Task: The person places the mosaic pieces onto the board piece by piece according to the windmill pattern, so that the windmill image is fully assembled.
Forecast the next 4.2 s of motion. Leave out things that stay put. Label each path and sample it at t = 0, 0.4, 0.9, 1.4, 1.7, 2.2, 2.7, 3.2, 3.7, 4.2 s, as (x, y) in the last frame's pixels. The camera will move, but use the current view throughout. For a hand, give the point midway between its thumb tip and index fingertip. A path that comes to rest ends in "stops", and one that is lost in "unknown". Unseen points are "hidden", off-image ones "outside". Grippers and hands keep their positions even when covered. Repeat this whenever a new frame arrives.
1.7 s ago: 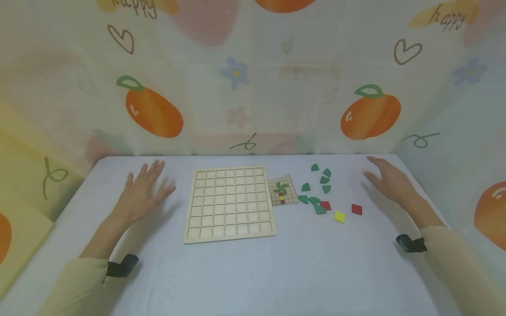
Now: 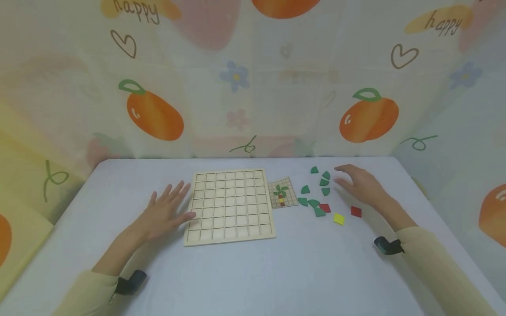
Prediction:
green quarter-circle tile: (305, 190) (305, 190) (305, 190) (305, 190) (305, 190) (305, 189) (306, 190) (304, 185) (296, 181) (280, 179)
right hand: (331, 176) (325, 179) (316, 184) (305, 187) (302, 189) (300, 189) (301, 189) (300, 185) (292, 180) (275, 177)

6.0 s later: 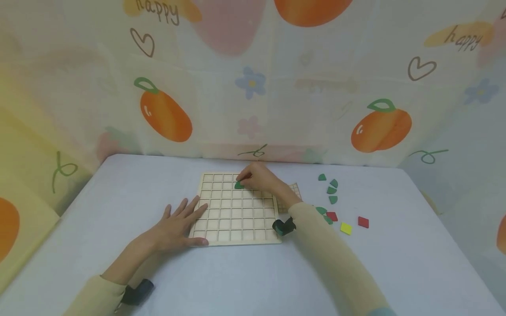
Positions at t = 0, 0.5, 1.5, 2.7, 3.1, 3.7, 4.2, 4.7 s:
right hand: (234, 182) (233, 183) (235, 184) (260, 183) (271, 183) (287, 193) (294, 199) (302, 204)

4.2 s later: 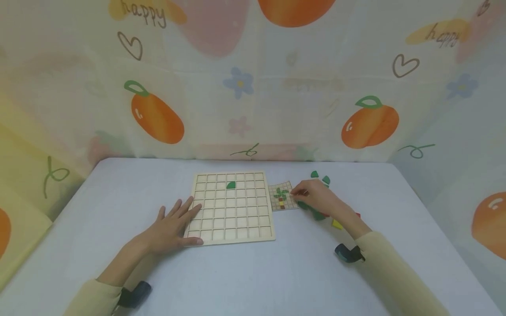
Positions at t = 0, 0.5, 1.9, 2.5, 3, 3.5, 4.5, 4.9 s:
green quarter-circle tile: (302, 205) (302, 205) (304, 202) (299, 202) (281, 200) (263, 199) (237, 191) (231, 192)
right hand: (287, 197) (295, 201) (297, 201) (293, 201) (275, 200) (258, 199) (233, 190) (227, 191)

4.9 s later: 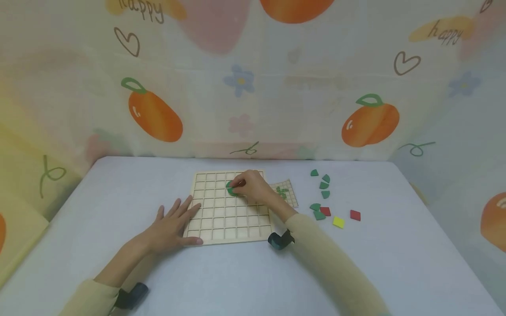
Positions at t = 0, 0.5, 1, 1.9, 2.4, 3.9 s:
right hand: (227, 190) (224, 190) (228, 191) (243, 183) (260, 185) (311, 203)

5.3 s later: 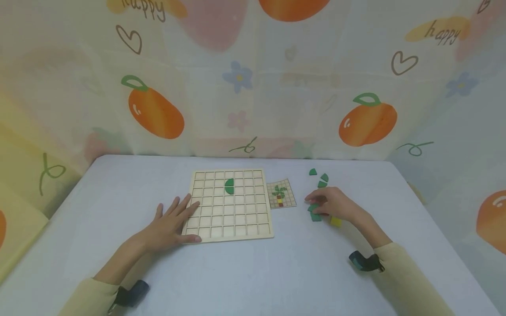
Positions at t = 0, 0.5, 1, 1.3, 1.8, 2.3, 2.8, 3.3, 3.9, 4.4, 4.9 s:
green quarter-circle tile: (313, 208) (312, 209) (309, 199) (302, 197) (289, 189) (276, 188) (261, 187) (247, 187) (241, 190) stops
right hand: (304, 207) (307, 208) (306, 196) (300, 194) (285, 187) (272, 185) (255, 184) (241, 183) (235, 187) stops

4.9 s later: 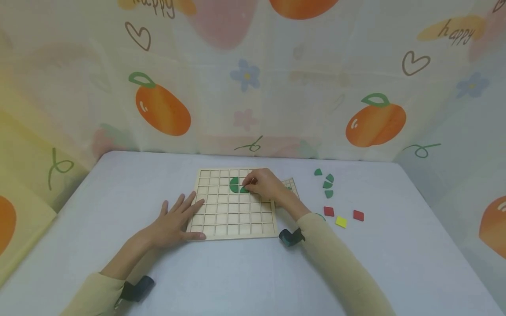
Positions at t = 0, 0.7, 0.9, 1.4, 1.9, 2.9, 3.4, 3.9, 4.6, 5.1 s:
green quarter-circle tile: (320, 217) (320, 217) (320, 217) (320, 217) (320, 217) (319, 220) (315, 219) (309, 216) (292, 199) (273, 197)
right hand: (239, 187) (253, 187) (262, 188) (279, 194) (296, 201) (310, 218) (306, 218) (302, 214) (286, 196) (265, 192)

